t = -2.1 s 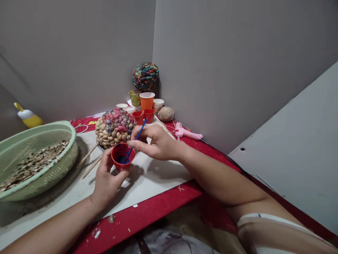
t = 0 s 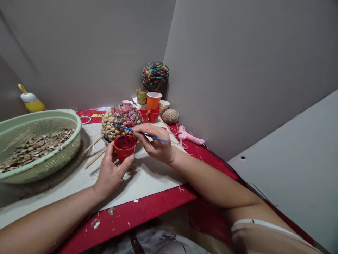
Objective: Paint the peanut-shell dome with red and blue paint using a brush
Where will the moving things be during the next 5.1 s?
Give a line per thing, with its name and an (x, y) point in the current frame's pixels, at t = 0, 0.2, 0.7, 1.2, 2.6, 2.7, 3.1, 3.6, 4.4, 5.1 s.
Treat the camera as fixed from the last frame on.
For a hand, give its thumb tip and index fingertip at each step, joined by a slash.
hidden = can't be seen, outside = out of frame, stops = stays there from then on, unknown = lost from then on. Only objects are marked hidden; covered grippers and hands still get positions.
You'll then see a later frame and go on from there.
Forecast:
thin blue paintbrush: (140, 133) (146, 132) (146, 131) (145, 131) (149, 118) (147, 121) (154, 118) (150, 121) (147, 125) (171, 116)
right hand: (136, 135)/(133, 134) (139, 134)/(137, 133) (139, 132)/(137, 132) (141, 130)/(138, 132) (147, 115)/(147, 119) (144, 117)/(145, 121) (148, 116)/(146, 118) (145, 120)/(140, 121) (140, 127)/(135, 125) (164, 112)/(160, 120)

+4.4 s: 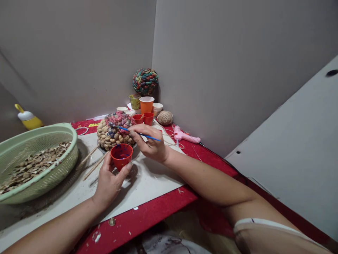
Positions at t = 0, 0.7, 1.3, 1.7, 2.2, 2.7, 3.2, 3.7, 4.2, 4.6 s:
thin blue paintbrush: (138, 133) (156, 124) (138, 142) (141, 128) (139, 122) (138, 124) (137, 126) (137, 128) (137, 132) (144, 131)
left hand: (131, 162)/(122, 150) (129, 165)/(118, 151) (130, 169)/(120, 154) (127, 163)/(117, 151) (128, 162)/(119, 152) (129, 163)/(120, 152) stops
right hand: (131, 135)/(126, 134) (149, 122)/(147, 129) (128, 149)/(135, 151) (139, 123)/(139, 125) (137, 117)/(139, 119) (135, 118)/(137, 121) (130, 123)/(132, 126) (130, 127)/(129, 129) (132, 131)/(130, 135) (137, 129)/(141, 134)

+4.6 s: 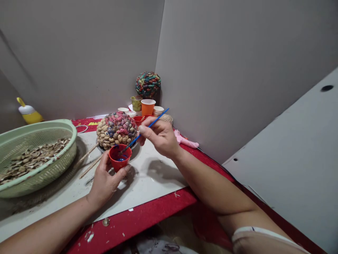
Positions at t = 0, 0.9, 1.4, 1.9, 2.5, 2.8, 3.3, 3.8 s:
thin blue paintbrush: (144, 131) (147, 124) (142, 126) (142, 127) (143, 126) (144, 127) (146, 128) (145, 131)
right hand: (138, 129)/(141, 134) (142, 121)/(144, 125) (136, 125)/(138, 127) (135, 127)/(138, 129) (137, 125)/(139, 126) (138, 126)/(138, 128) (138, 129)/(137, 133) (137, 133)/(135, 135)

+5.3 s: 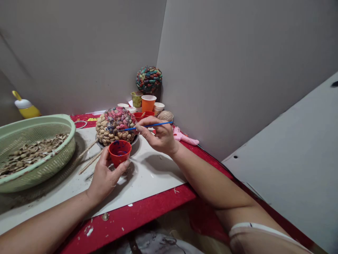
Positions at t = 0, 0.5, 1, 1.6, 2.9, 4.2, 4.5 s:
thin blue paintbrush: (145, 127) (142, 133) (138, 138) (151, 119) (145, 125) (142, 124) (139, 130)
right hand: (138, 127)/(137, 129) (135, 136)/(138, 139) (131, 141)/(136, 146) (143, 118)/(143, 120) (139, 125)/(138, 128) (137, 125)/(135, 125) (132, 131)/(128, 130)

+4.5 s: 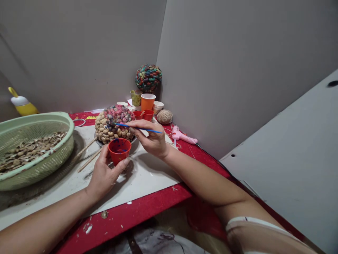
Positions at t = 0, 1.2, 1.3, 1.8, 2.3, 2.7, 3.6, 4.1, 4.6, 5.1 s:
thin blue paintbrush: (138, 128) (140, 136) (138, 139) (142, 128) (148, 116) (149, 115) (148, 113) (145, 120) (145, 121) (150, 116)
right hand: (132, 129)/(127, 127) (134, 140)/(137, 140) (132, 145)/(135, 144) (138, 130)/(141, 128) (142, 116)/(145, 116) (143, 114)/(146, 115) (145, 114)/(146, 113) (140, 122)/(141, 119) (141, 124)/(140, 123) (144, 119)/(143, 118)

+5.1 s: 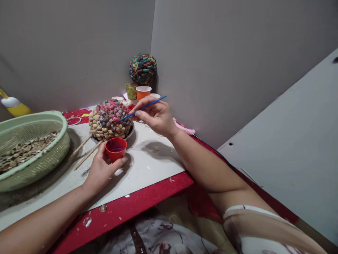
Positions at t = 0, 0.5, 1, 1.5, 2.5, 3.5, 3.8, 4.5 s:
thin blue paintbrush: (142, 109) (145, 107) (130, 134) (129, 136) (142, 124) (144, 119) (147, 116) (138, 127)
right hand: (134, 113)/(135, 112) (136, 112)/(138, 109) (130, 140)/(127, 140) (126, 140)/(126, 141) (135, 124)/(134, 126) (136, 119)/(137, 121) (138, 119)/(140, 120) (132, 129)/(137, 128)

